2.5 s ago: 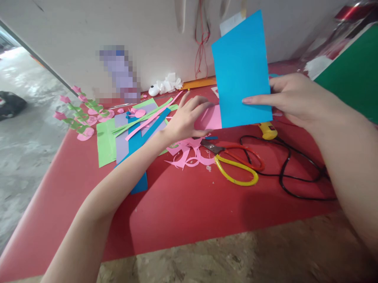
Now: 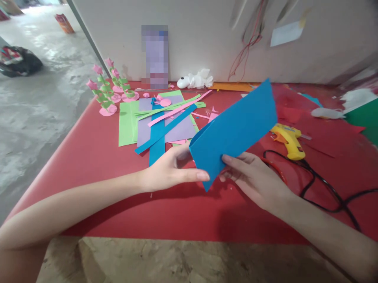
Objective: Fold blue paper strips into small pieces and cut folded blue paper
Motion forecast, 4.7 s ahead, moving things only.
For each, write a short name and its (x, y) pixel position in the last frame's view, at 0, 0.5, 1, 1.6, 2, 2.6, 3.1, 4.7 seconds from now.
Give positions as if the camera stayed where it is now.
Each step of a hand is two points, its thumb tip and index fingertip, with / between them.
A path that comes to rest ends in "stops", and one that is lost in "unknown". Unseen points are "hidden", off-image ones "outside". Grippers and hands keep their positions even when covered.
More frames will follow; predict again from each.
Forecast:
wide blue paper sheet: (233, 132) (257, 126) (274, 139) (269, 151) (268, 148) (264, 148) (263, 149) (263, 140)
left hand: (212, 173)/(215, 167) (208, 164)/(221, 156) (217, 173)/(211, 168) (215, 164)/(203, 164) (213, 159)/(203, 161) (210, 153)/(206, 156) (210, 153)/(206, 156) (208, 152)/(182, 175)
right hand: (221, 157)/(221, 163) (228, 159)/(227, 180) (223, 166)/(228, 175) (226, 170)/(237, 184) (228, 169)/(235, 190) (227, 168)/(234, 189) (228, 168)/(234, 190) (239, 153)/(257, 183)

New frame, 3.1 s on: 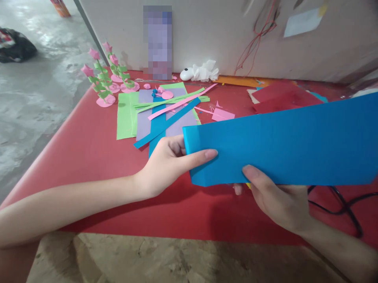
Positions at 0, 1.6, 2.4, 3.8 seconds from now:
wide blue paper sheet: (278, 148) (280, 138) (284, 136) (280, 131)
left hand: (217, 150)/(212, 153) (215, 149)/(185, 173) (211, 133)/(183, 153) (216, 157)/(190, 177)
right hand: (234, 166)/(239, 190) (249, 151)/(266, 184) (246, 152)/(254, 174) (239, 150)/(248, 175)

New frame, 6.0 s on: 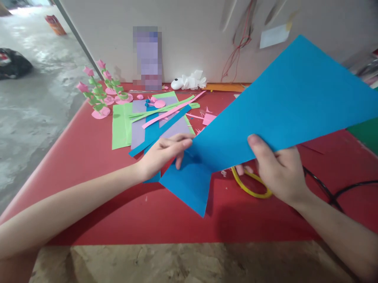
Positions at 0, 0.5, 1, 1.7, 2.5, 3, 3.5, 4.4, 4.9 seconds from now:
wide blue paper sheet: (266, 118) (233, 136) (262, 114) (204, 151) (205, 144) (222, 154) (228, 159) (215, 147) (217, 147)
left hand: (193, 142)/(182, 164) (196, 173)/(210, 144) (195, 147)/(206, 136) (201, 157)/(209, 149) (195, 148)/(201, 147) (199, 162)/(201, 173) (198, 163)/(209, 170) (195, 147)/(198, 150) (194, 148)/(198, 152)
right hand: (239, 138)/(250, 164) (247, 117)/(258, 139) unknown

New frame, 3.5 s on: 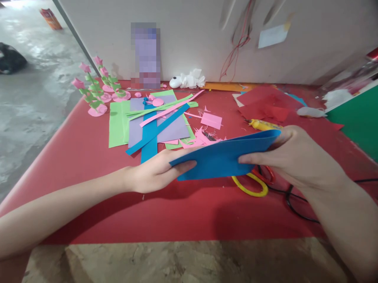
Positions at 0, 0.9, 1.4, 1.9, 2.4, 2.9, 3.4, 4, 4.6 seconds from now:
wide blue paper sheet: (224, 157) (212, 145) (214, 146) (213, 150) (214, 153) (214, 156) (211, 203) (183, 216) (183, 210)
left hand: (195, 162)/(206, 168) (192, 145)/(196, 149) (192, 147)/(195, 151) (192, 151)/(198, 153) (196, 154)/(199, 156) (195, 153)/(199, 153) (200, 154)/(197, 174) (202, 168)/(175, 175) (199, 156)/(175, 170)
right hand: (236, 159)/(238, 149) (244, 135)/(242, 149) (247, 130)/(242, 128) (247, 129)/(240, 131) (252, 124)/(245, 134) (252, 121)/(240, 134) (224, 160)/(235, 177) (202, 187)/(216, 205) (207, 174)/(225, 190)

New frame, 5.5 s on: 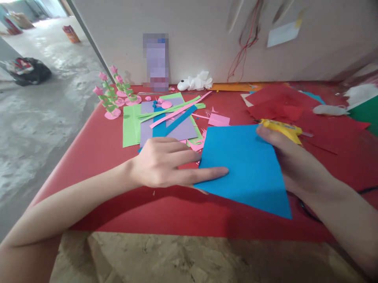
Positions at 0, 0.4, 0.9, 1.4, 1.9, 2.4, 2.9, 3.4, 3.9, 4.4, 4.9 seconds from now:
wide blue paper sheet: (243, 165) (224, 163) (206, 182) (212, 168) (208, 162) (226, 159) (220, 158) (214, 158) (203, 159) (208, 158) (206, 158)
left hand: (201, 169)/(220, 172) (203, 180)/(222, 161) (198, 190)/(210, 189) (216, 169)/(198, 167) (213, 163)/(196, 163) (218, 183)/(209, 147) (219, 171)/(209, 160) (216, 163)/(208, 156) (206, 158)/(200, 136) (205, 163)/(202, 157) (203, 164)/(195, 152)

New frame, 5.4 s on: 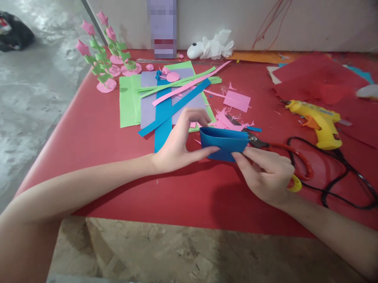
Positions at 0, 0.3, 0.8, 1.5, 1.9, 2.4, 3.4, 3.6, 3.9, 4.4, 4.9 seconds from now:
wide blue paper sheet: (224, 145) (228, 141) (236, 126) (237, 133) (264, 144) (271, 126) hidden (313, 118) (311, 128) (302, 130) (298, 131)
left hand: (219, 150)/(209, 128) (220, 149)/(211, 124) (233, 166)/(231, 110) (222, 130)/(218, 120) (230, 139)/(228, 143) (261, 116)/(257, 120) (304, 56)/(302, 57) (284, 86)/(263, 94) (291, 80)/(256, 105) (298, 84)/(258, 109) (306, 95)/(261, 108)
right hand: (234, 151)/(233, 161) (237, 149)/(243, 168) (222, 162)/(246, 120) (268, 129)/(263, 140) unknown

